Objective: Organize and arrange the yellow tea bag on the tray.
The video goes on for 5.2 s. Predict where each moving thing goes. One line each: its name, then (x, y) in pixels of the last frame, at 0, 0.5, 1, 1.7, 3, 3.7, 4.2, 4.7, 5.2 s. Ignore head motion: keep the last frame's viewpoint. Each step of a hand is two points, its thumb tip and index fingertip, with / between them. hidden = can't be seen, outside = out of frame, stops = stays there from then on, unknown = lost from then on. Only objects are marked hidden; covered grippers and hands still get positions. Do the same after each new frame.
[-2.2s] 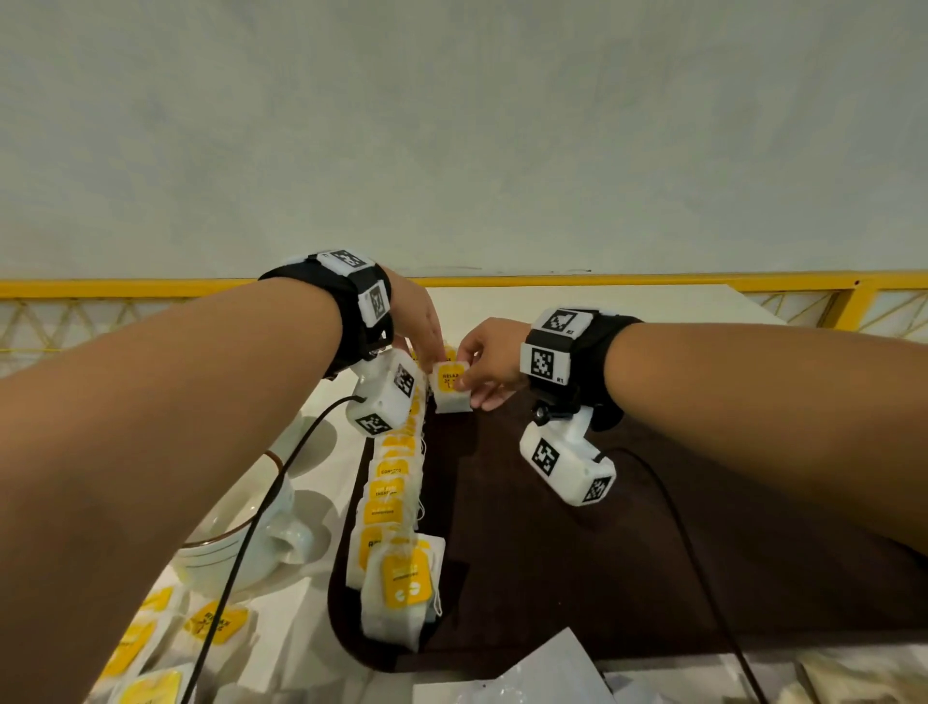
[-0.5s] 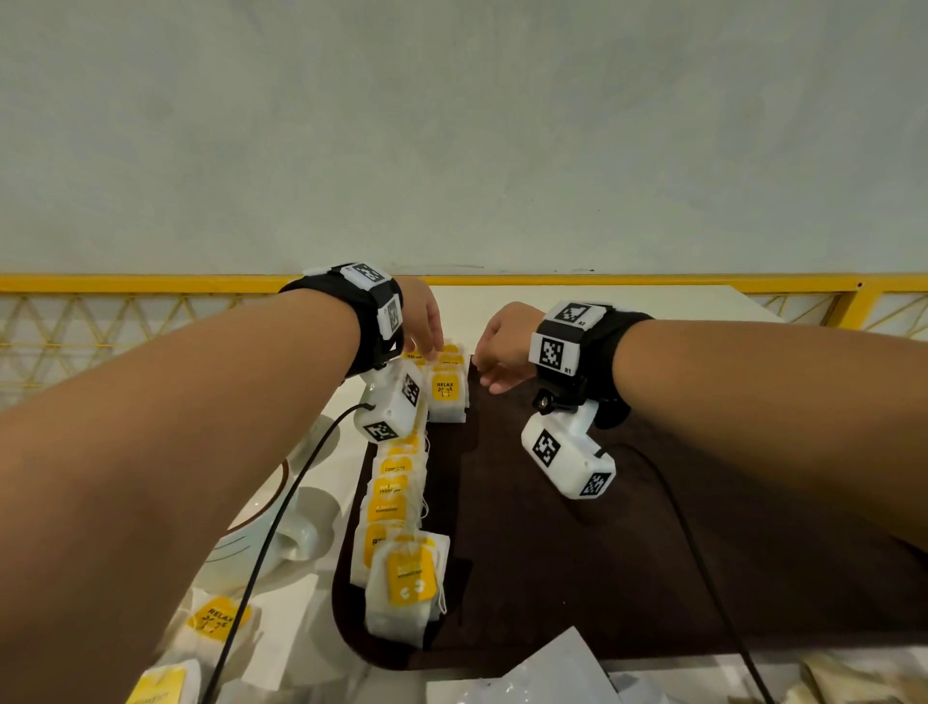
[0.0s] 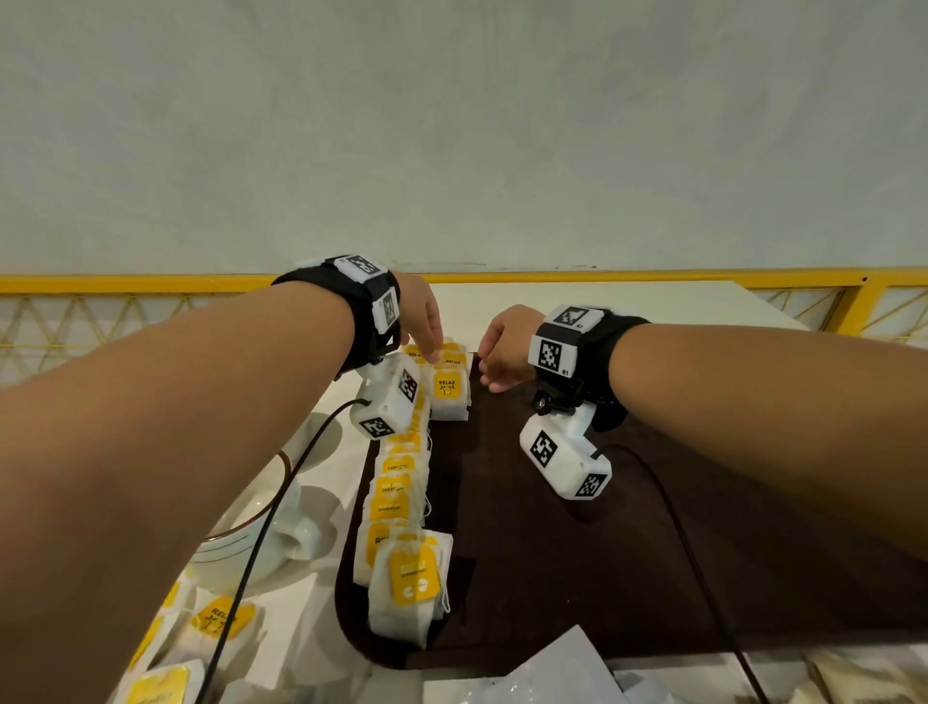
left hand: (440, 358)/(439, 347) (445, 351)/(446, 343) (447, 346)/(452, 340) (448, 343)/(449, 340) (439, 352)/(436, 347) (442, 366)/(440, 364) (439, 376)/(445, 368) (449, 354)/(445, 351) (444, 375)/(438, 367)
right hand: (484, 368)/(481, 362) (477, 382)/(468, 368) (472, 362)/(473, 360) (484, 370)/(471, 370) (466, 370)/(458, 361) (461, 389)/(466, 376) (464, 389)/(461, 374) (467, 372)/(468, 372) (468, 386)/(469, 367)

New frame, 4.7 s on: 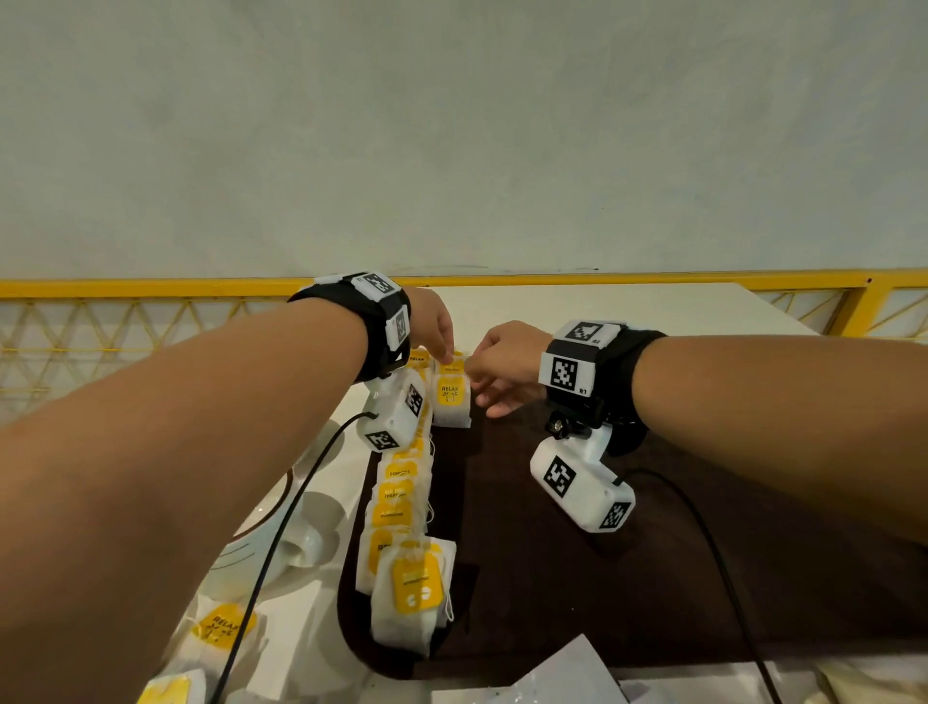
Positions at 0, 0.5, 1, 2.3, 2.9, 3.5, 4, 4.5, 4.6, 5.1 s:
yellow-tag tea bag: (410, 595) (410, 595) (410, 595) (416, 577) (433, 556) (417, 569) (411, 569) (406, 575) (401, 571) (402, 558)
yellow-tag tea bag: hidden hidden hidden hidden hidden hidden (461, 539) (496, 586) (495, 599) (465, 616)
left hand: (452, 358)/(447, 355) (447, 379)/(440, 371) (443, 371)/(435, 365) (432, 413)/(435, 411) (391, 595)/(372, 580) (434, 585)/(387, 584) (400, 592)/(408, 545) (416, 583)/(406, 579) (408, 584)/(404, 569) (384, 574)/(393, 527)
right hand: (470, 376)/(471, 376) (471, 391)/(471, 371) (489, 385)/(481, 380) (432, 570)/(426, 535) (455, 551)/(442, 524) (443, 547)/(436, 543) (466, 548)/(464, 516) (494, 564)/(475, 561) (494, 581)/(472, 579) (449, 604)/(420, 614)

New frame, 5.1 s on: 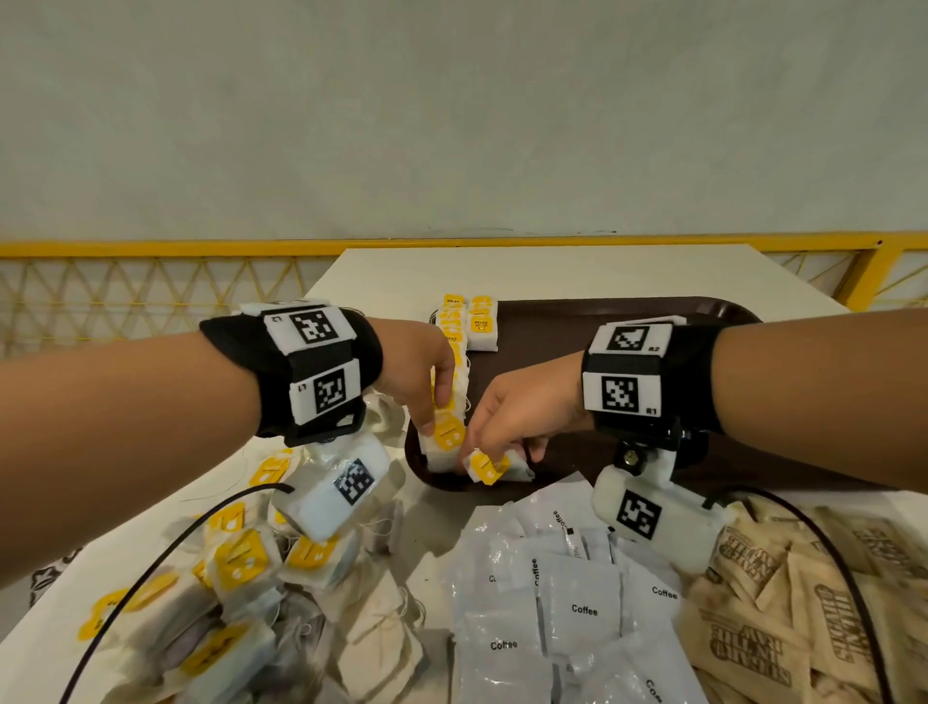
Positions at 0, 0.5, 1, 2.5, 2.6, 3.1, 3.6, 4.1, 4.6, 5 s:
yellow-tag tea bag: (494, 464) (465, 448) (457, 447) (443, 444) stops
left hand: (436, 436)/(442, 408) (429, 404)/(446, 408) (451, 433)/(445, 429) (449, 391)/(432, 392) (455, 409)/(421, 411) (439, 427)/(425, 422) (429, 442)/(420, 439) (432, 431)/(414, 425) (445, 425)/(437, 425) (434, 425)/(422, 422)
right hand: (484, 453)/(461, 465) (469, 440)/(454, 440) (476, 460)/(469, 451) (489, 446)/(461, 457) (495, 444)/(474, 456) (491, 428)/(473, 446) (484, 424)/(460, 437) (485, 424)/(461, 441) (480, 452)/(435, 472) (503, 439)/(462, 470)

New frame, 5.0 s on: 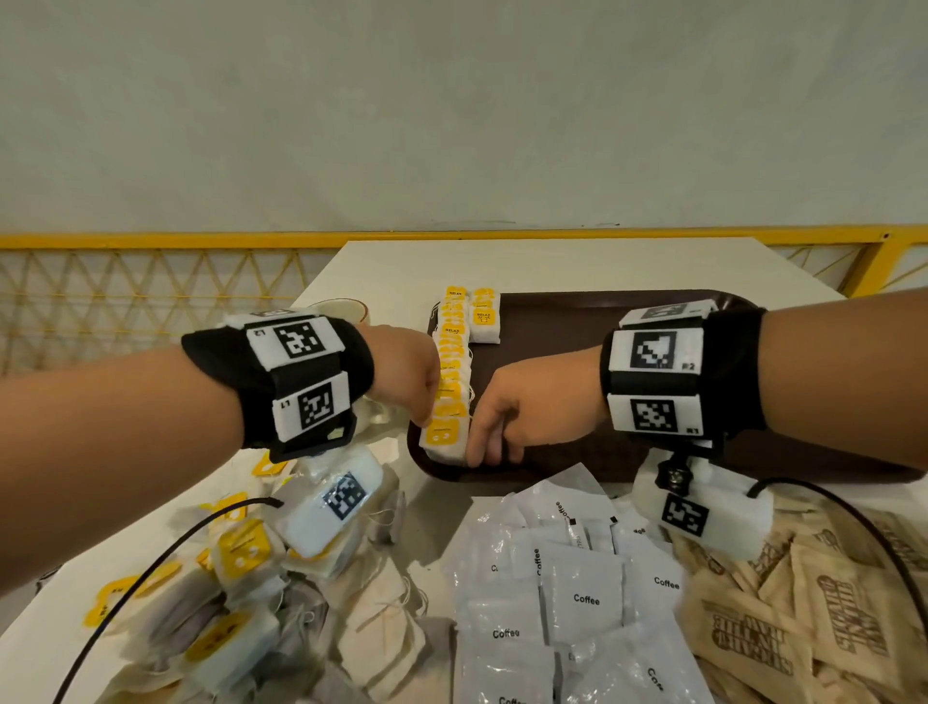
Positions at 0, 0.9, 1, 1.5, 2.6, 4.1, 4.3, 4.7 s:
handful of tea bags: hidden hidden hidden hidden (680, 313) (851, 271) (860, 260) (795, 248)
yellow-tag tea bag: hidden hidden hidden hidden (600, 274) (736, 271) (744, 253) (705, 220)
yellow-tag tea bag: hidden hidden hidden hidden (543, 234) (619, 231) (641, 231) (637, 237)
left hand: (437, 416)/(425, 414) (408, 368)/(420, 375) (380, 340)/(403, 320) outside/(271, 580) (577, 240)/(601, 212) (639, 260)/(628, 177) (646, 260)/(651, 168) (628, 235)/(641, 207)
right hand: (506, 431)/(465, 462) (487, 384)/(453, 383) (449, 427)/(412, 422) (367, 666)/(292, 562) (648, 269)/(617, 246) (772, 250)/(735, 232) (775, 230)/(754, 218) (731, 191)/(731, 195)

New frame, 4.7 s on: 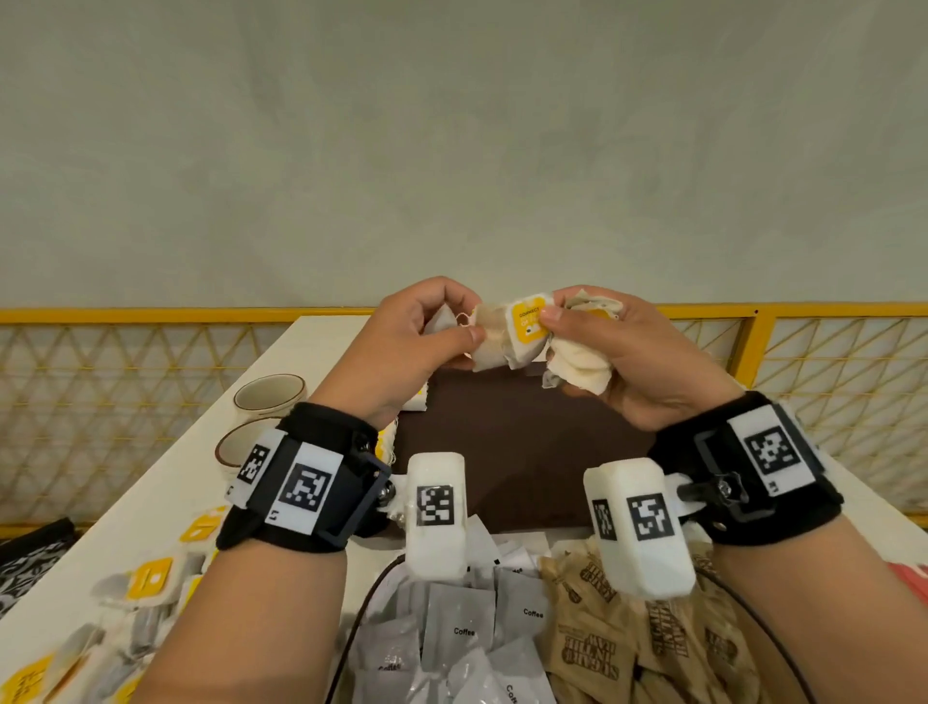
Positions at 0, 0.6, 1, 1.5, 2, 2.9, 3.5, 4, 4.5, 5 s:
handful of tea bags: (583, 347) (554, 366) (563, 362) (562, 359) (562, 363) (556, 362) (570, 373) (552, 385) (556, 380) (575, 378)
yellow-tag tea bag: (526, 327) (500, 347) (505, 350) (506, 331) (506, 346) (507, 339) (511, 353) (493, 384) (503, 362) (531, 356)
yellow-tag tea bag: (487, 337) (474, 355) (467, 334) (472, 341) (469, 356) (454, 352) (444, 349) (458, 339) (475, 340) (504, 360)
left hand: (484, 334)/(484, 317) (506, 345)/(483, 325) (492, 320)/(493, 312) (484, 311)/(487, 316) (486, 313)/(498, 327) (497, 320)/(498, 323) (467, 282)/(494, 311) (449, 342)/(466, 247) (478, 355)/(512, 263) (495, 346)/(513, 326)
right hand: (540, 309)/(541, 311) (507, 330)/(486, 300) (517, 328)/(514, 328) (518, 328)/(520, 317) (511, 328)/(513, 323) (510, 323)/(503, 307) (511, 339)/(512, 330) (489, 370)/(479, 316) (501, 341)/(491, 327) (517, 342)/(508, 329)

